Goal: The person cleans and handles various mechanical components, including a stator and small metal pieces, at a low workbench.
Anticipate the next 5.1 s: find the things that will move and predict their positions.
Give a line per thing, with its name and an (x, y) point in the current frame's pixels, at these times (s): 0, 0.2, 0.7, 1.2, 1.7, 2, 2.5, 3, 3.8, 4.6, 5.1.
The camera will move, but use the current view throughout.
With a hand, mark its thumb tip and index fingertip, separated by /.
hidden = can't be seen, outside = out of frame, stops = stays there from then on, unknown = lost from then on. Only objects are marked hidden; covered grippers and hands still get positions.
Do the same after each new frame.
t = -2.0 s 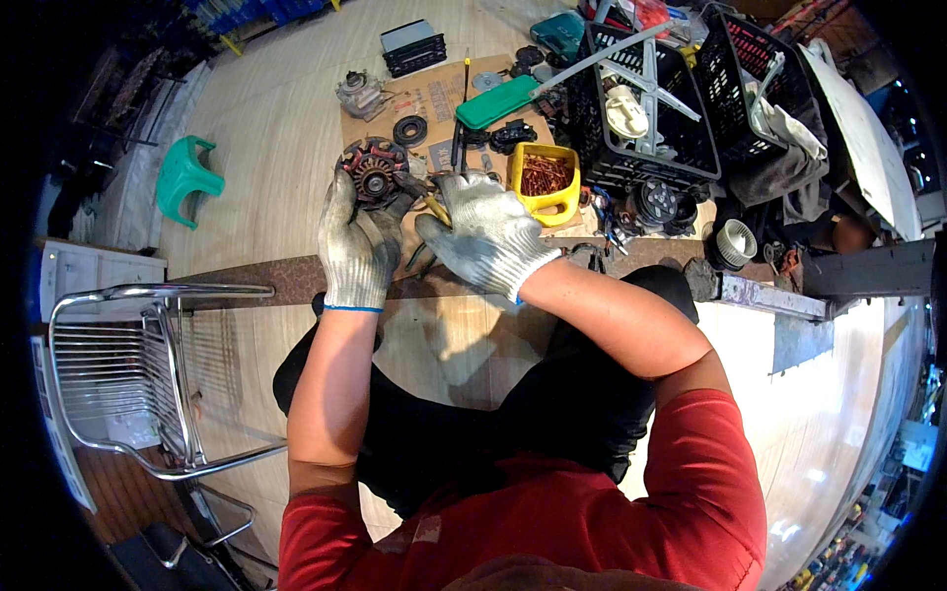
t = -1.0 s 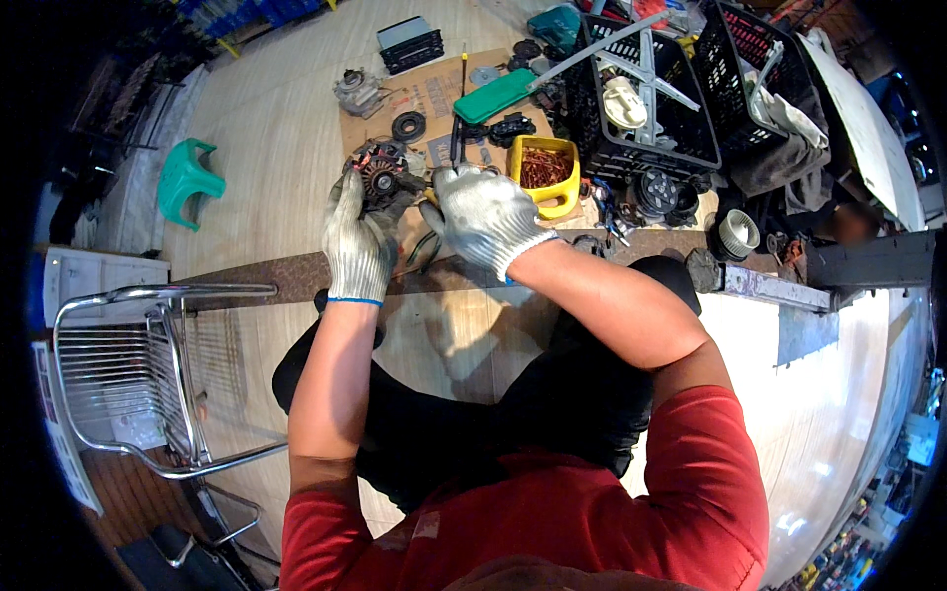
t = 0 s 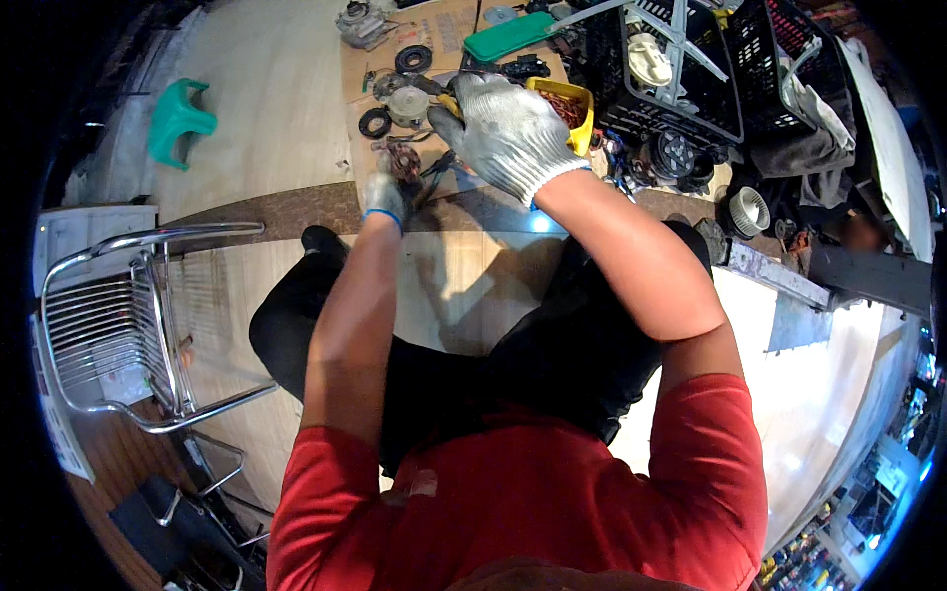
round stator with copper windings: (401, 160) (447, 195) (456, 197) stops
yellow-handled pliers: (442, 98) (468, 97) (472, 102) (447, 120) (533, 149) (552, 157) hidden hidden hidden hidden hidden
left hand: (387, 154)/(402, 152) (432, 183)/(447, 181) (442, 169)/(433, 176) (402, 106)/(446, 82) (319, 69)/(343, 71) (399, 138)/(381, 120) (402, 137)/(373, 126) (444, 142)/(413, 130) (391, 90)/(391, 85) (316, 70)/(345, 53) (342, 51)/(363, 42)
right hand: (439, 114)/(470, 100) (459, 115)/(492, 100) (462, 127)/(489, 111) (425, 99)/(422, 116) (515, 86)/(519, 96) (558, 157)/(570, 150) (554, 155)/(572, 145) (579, 155)/(581, 134) (622, 86)/(619, 60) (449, 130)/(465, 93) (360, 170)/(369, 160)

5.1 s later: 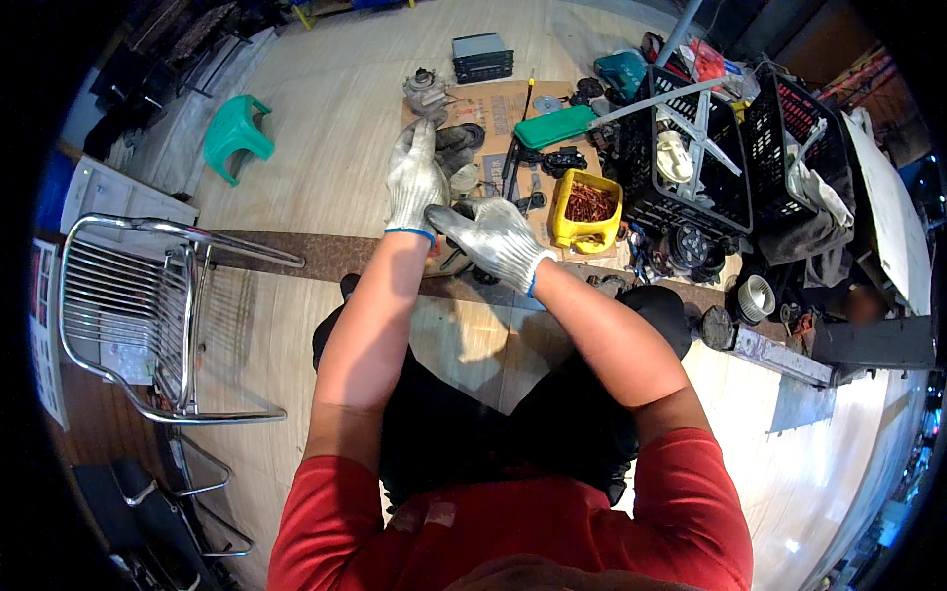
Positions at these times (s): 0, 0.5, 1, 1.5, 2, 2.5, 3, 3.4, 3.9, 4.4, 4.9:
left hand: (426, 119)/(442, 114) (446, 131)/(458, 144) (468, 152)/(486, 156) (526, 183)/(524, 193) (500, 159)/(515, 167) (440, 133)/(458, 133) (414, 127)/(443, 116) (427, 130)/(446, 120) (423, 130)/(439, 129) (487, 185)/(487, 190) (483, 167)/(481, 172)
right hand: (432, 228)/(436, 221) (423, 255)/(426, 253) (568, 119)/(533, 107) (597, 117)/(546, 95) (561, 109)/(543, 105) (473, 198)/(469, 182) (494, 228)/(482, 177) (483, 191)/(485, 186) (481, 195)/(486, 189) (513, 179)/(519, 174) (503, 173)/(509, 173)

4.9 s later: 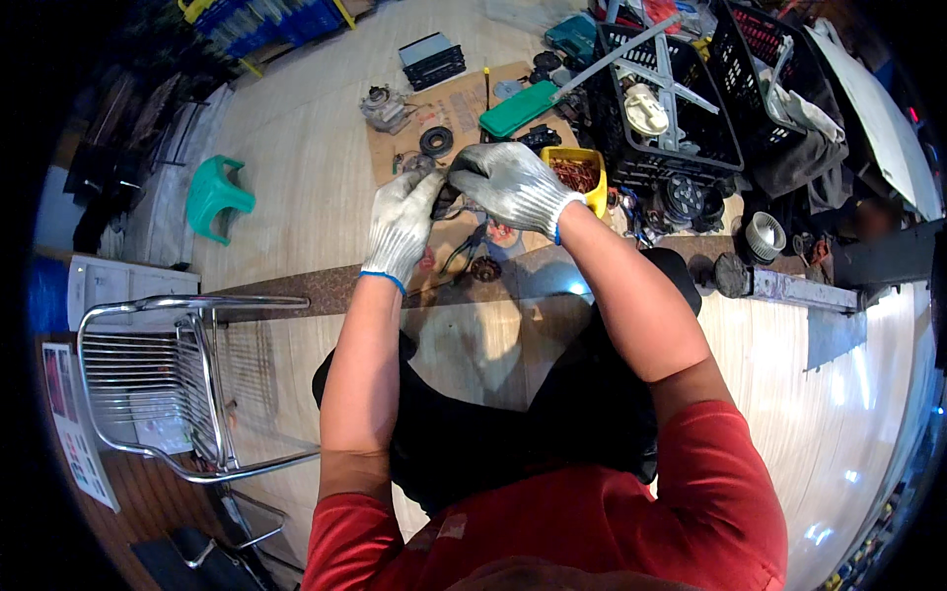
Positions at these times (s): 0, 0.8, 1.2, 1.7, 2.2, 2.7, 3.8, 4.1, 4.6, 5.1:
left hand: (438, 173)/(440, 178) (434, 166)/(450, 154) (432, 162)/(456, 151) (434, 164)/(458, 149) (398, 154)/(416, 145) (394, 154)/(414, 143) (446, 196)/(460, 197) (451, 192)/(457, 184) (395, 155)/(427, 137) (392, 156)/(419, 141)
right hand: (455, 176)/(464, 173) (454, 188)/(463, 182) (450, 184)/(454, 174) (451, 189)/(454, 178) (450, 186)/(458, 178) (442, 199)/(451, 188) (476, 185)/(485, 180) (466, 176)/(474, 173) (455, 192)/(456, 183) (454, 198)/(456, 186)

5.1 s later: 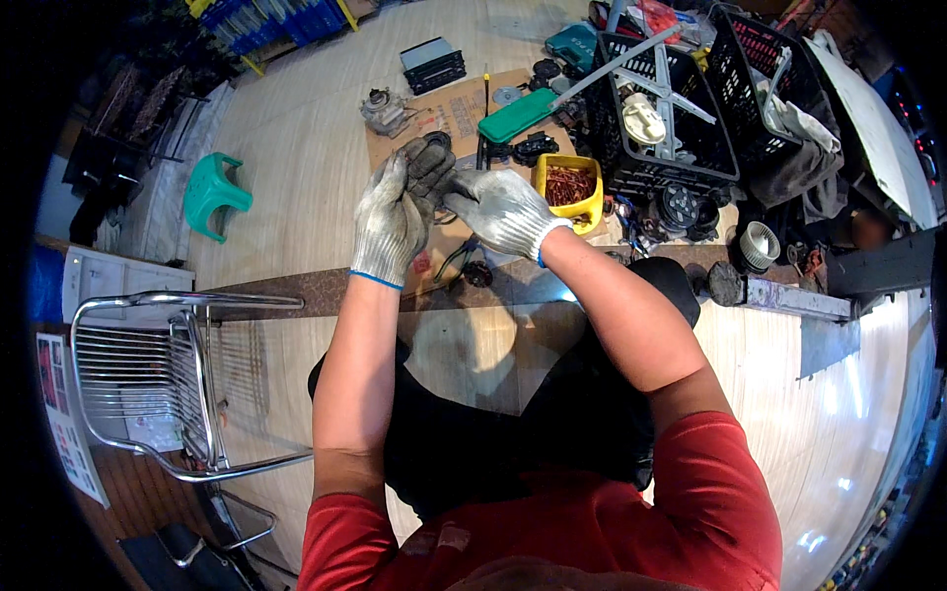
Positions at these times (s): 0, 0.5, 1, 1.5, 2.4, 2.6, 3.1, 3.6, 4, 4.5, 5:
small bunch of copper wire strands: (420, 180) (414, 187) hidden hidden hidden hidden hidden (333, 179) (330, 183) (333, 185) (308, 185)
left hand: (392, 158)/(419, 144) (384, 155)/(407, 152) (442, 184)/(457, 193) (455, 192)/(459, 197) (407, 154)/(417, 137) (412, 160)/(424, 153) (399, 159)/(415, 148) (299, 159)/(317, 148) (292, 162)/(309, 155) (292, 159)/(311, 147) (267, 165)/(286, 151)
right hand: (452, 201)/(454, 190) (446, 210)/(452, 203) (479, 199)/(484, 193) (475, 187)/(481, 184) (434, 204)/(436, 212) (455, 218)/(454, 208) (509, 213)/(506, 204) (493, 229)/(490, 225) (514, 181)/(499, 162) (516, 221)/(519, 233) (535, 200)/(530, 233)

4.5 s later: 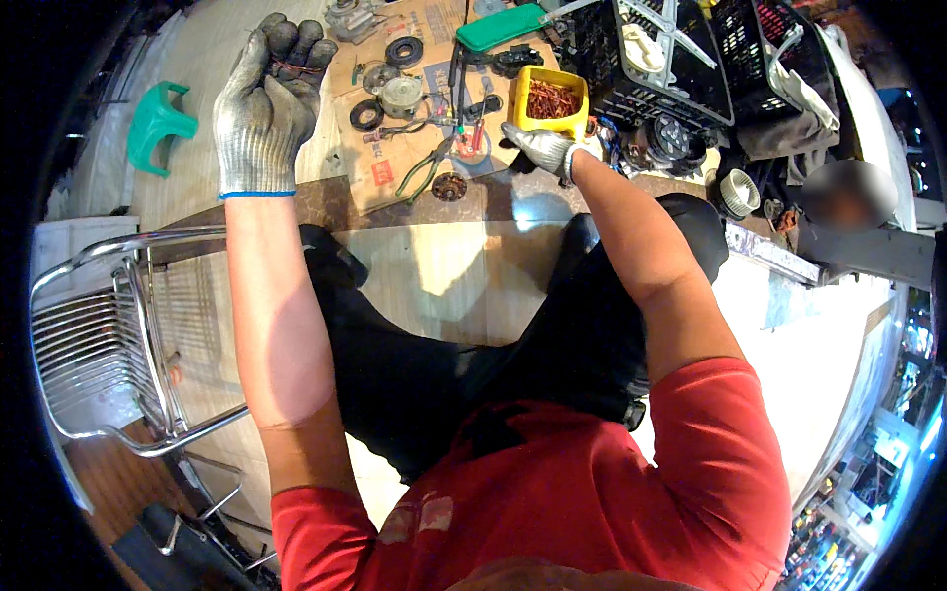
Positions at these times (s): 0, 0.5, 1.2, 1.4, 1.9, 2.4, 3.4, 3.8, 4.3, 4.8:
small bunch of copper wire strands: (294, 69) (263, 72) (253, 72) (246, 75) (240, 83) (226, 108) hidden hidden hidden hidden
left hand: (247, 41)/(272, 24) (214, 53)/(240, 32) (208, 59)/(229, 42) (201, 64)/(220, 47) (204, 69)/(223, 50) (190, 100)/(209, 76) (419, 59)/(428, 67) (342, 54)/(358, 49) (409, 82)/(418, 91) (456, 146)/(453, 141)
right hand: (500, 126)/(499, 142) (526, 105)/(514, 141) (517, 161)/(506, 159) (511, 159)/(502, 156) (521, 147)/(524, 146) (567, 116)/(568, 120) (821, 193)/(805, 180) (802, 228)/(778, 228) (821, 232)/(830, 219) (836, 210)/(812, 196)

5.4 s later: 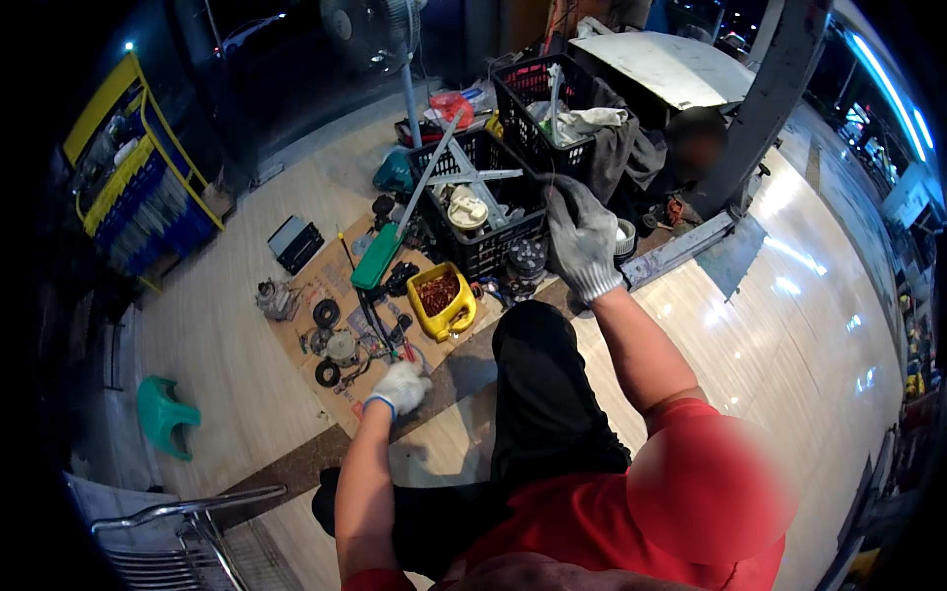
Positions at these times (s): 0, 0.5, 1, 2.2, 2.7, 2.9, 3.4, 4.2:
small bunch of copper wire strands: hidden hidden hidden (323, 351) (320, 355) (314, 359) (309, 347) (349, 361)
left hand: (425, 386)/(424, 383) (503, 471)/(497, 467) (301, 355)/(310, 357) (296, 339)/(305, 329) (295, 342)/(304, 331) (288, 352)/(295, 339) (287, 349)/(298, 326) (326, 349)/(355, 345)
right hand: (551, 195)/(549, 177) (628, 103)/(639, 88) (739, 171)/(737, 154) (797, 295)/(796, 297) (339, 370)/(347, 377) (348, 373)/(350, 377) (363, 370)/(355, 366) (368, 334)/(385, 335)

